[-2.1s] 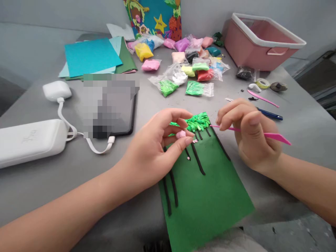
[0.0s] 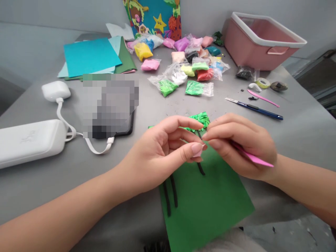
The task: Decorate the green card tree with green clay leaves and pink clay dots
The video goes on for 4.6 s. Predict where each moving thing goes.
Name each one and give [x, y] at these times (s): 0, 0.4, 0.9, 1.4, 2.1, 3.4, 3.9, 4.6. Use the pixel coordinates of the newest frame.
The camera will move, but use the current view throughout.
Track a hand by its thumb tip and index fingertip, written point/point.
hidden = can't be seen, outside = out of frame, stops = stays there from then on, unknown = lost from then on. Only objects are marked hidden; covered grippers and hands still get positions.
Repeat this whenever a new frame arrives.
pink plastic sculpting tool: [245, 153] [248, 150] [252, 152] [251, 156] hidden [252, 154] [233, 138] [229, 137]
tiny pink clay dot: hidden hidden hidden [201, 132] [204, 142] [202, 145] [196, 141] [196, 141]
left hand: [209, 147]/[204, 131] [203, 139]/[203, 136] [189, 124]/[191, 133] [206, 144]/[207, 128] [205, 138]/[201, 128] [194, 121]/[200, 131] [187, 142]/[197, 132] [186, 149]/[203, 136]
right hand: [211, 141]/[204, 146] [210, 139]/[203, 138] [210, 142]/[204, 142] [208, 145]/[198, 142] unknown

